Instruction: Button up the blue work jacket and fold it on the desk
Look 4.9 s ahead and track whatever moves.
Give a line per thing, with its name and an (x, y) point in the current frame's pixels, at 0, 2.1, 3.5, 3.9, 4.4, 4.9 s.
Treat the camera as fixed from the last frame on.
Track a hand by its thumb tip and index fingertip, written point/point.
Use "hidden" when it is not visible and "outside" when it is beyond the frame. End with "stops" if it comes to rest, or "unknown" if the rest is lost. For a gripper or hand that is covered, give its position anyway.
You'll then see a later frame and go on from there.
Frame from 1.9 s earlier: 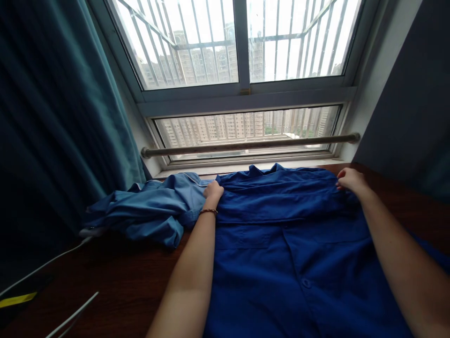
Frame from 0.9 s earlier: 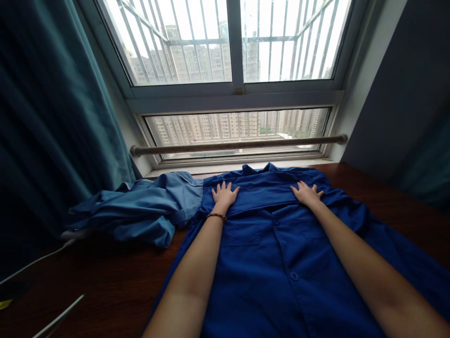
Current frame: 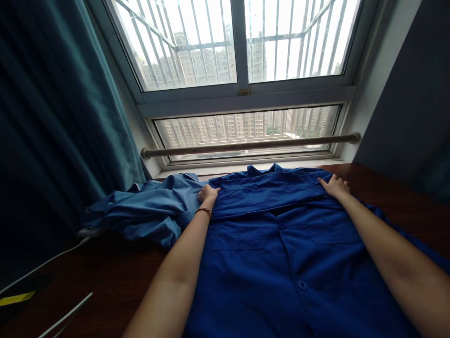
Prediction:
dark blue work jacket: (285, 246) (322, 305) (307, 303) (306, 316) (309, 311) (309, 308)
left hand: (220, 188)/(212, 189) outside/(206, 306) outside outside outside/(282, 324) (261, 309)/(260, 267)
right hand: (319, 179)/(334, 178) outside outside outside/(402, 294) outside/(387, 328) (387, 282)/(379, 281)

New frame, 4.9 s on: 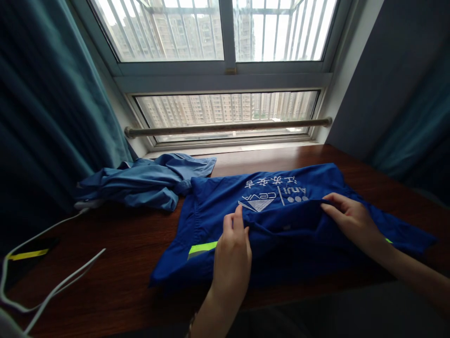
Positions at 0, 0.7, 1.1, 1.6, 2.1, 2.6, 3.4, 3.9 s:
left hand: (244, 227)/(244, 204) (289, 277)/(295, 271) (252, 259)/(244, 235) (274, 265)/(268, 239) (213, 256)/(210, 234) (195, 268)/(191, 244) (214, 263)/(209, 238) (217, 263)/(214, 239)
right hand: (320, 204)/(318, 207) (277, 228)/(266, 220) (253, 218)/(249, 217) (260, 216)/(252, 213) (328, 233)/(324, 207) (382, 229)/(374, 221) (309, 186)/(303, 175) (311, 180)/(308, 171)

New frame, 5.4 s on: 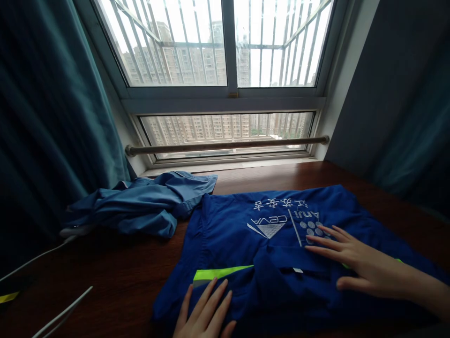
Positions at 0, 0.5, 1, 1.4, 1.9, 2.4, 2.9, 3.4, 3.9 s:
dark blue work jacket: (285, 253) (306, 251) (319, 251) (346, 230) (374, 217) (371, 212) (370, 208) (359, 204) (362, 202)
right hand: (342, 291)/(312, 249) (362, 306)/(351, 270) (365, 327)/(323, 274) (323, 250)/(309, 225) (343, 218)/(337, 203) (344, 210)/(336, 197) (352, 213)/(343, 201) (327, 191)/(321, 192) (265, 216)/(262, 208)

